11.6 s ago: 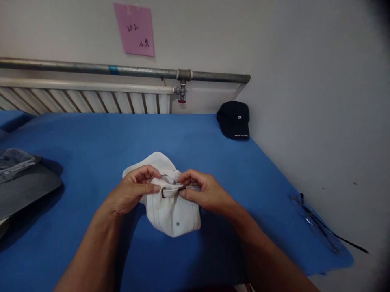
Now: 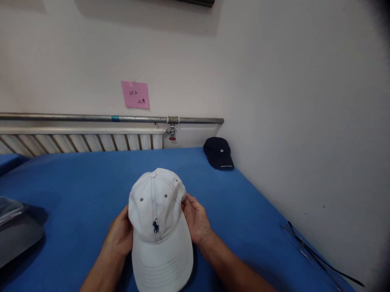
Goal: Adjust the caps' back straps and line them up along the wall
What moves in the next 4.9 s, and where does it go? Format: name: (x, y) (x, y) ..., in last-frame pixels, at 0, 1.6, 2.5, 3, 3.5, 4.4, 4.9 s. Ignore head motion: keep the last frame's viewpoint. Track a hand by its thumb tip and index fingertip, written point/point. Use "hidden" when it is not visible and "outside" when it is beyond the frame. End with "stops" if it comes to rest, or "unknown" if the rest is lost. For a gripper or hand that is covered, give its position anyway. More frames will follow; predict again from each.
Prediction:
white cap with dark polo logo: (159, 225) (136, 200) (190, 147) (192, 149) (194, 152) stops
gray denim cap: (17, 229) (17, 229) (17, 229) (17, 229) (17, 229) (17, 229) outside
left hand: (139, 205)/(145, 198) (115, 201)/(118, 197) unknown
right hand: (185, 192)/(177, 192) (174, 214)/(173, 211) (202, 155)/(200, 155) unknown

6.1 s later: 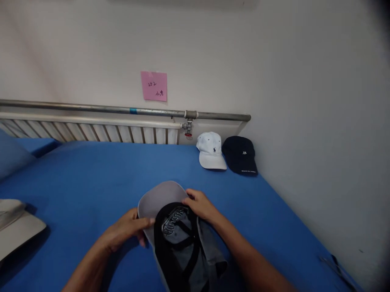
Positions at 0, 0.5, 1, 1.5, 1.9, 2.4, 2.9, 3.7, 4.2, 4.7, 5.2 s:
gray denim cap: (178, 235) (176, 214) (168, 217) (159, 228) (151, 227) (152, 224) (156, 223) (156, 209) stops
left hand: (156, 219)/(156, 226) (153, 216)/(156, 193) (155, 220)/(163, 214) (159, 236)/(160, 232) (149, 250)/(148, 258) (142, 262)/(144, 257) (156, 230)/(158, 229) (158, 208)/(161, 211) (162, 209)/(164, 210) (161, 210)/(162, 207) (162, 212)/(163, 209)
right hand: (183, 202)/(185, 199) (184, 193)/(187, 191) (182, 191)/(183, 191) outside (157, 264)/(145, 263) (172, 223)/(167, 215) (175, 211)/(167, 215) (188, 188)/(173, 198) (171, 210)/(172, 214) (170, 209)/(173, 215) (168, 213)/(172, 217)

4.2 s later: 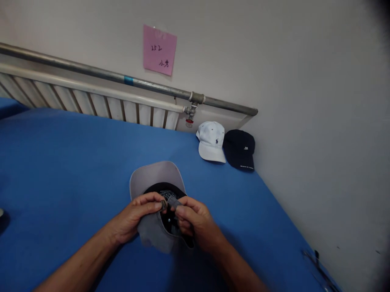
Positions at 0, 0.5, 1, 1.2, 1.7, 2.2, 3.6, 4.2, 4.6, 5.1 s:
left hand: (164, 204)/(165, 205) (164, 206)/(163, 201) (164, 208)/(163, 203) (164, 208)/(163, 205) (165, 213)/(164, 211) (165, 214)/(163, 211) (164, 223)/(160, 211) (162, 228)/(166, 227) stops
right hand: (176, 207)/(175, 210) (172, 204)/(175, 210) (170, 208)/(174, 213) (171, 211)/(173, 214) (169, 213)/(172, 216) (168, 215)/(169, 216) (167, 219)/(167, 216) (175, 214)/(176, 214) (172, 215)/(173, 213) (173, 218)/(175, 215)

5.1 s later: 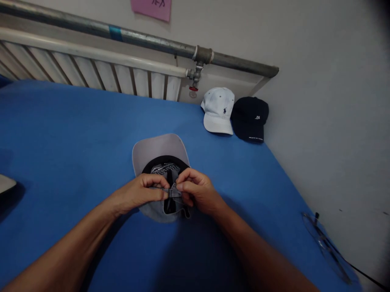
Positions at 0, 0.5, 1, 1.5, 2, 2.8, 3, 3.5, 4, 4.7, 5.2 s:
left hand: (168, 194)/(168, 195) (170, 198)/(169, 198) (169, 203)/(166, 200) (171, 203)/(165, 200) (166, 193)/(163, 196) (170, 194)/(164, 196) (167, 189)/(157, 191) (156, 198)/(151, 193) (156, 203)/(157, 194) (171, 199)/(170, 202) (170, 195)/(164, 201)
right hand: (177, 185)/(180, 183) (179, 193)/(180, 191) (176, 197)/(176, 195) (173, 198)/(171, 192) (171, 201)/(165, 194) (172, 200)/(168, 194) (174, 200)/(172, 194) (178, 197)/(170, 182) (183, 199)/(178, 191) (178, 197)/(177, 193) (189, 193)/(191, 185)

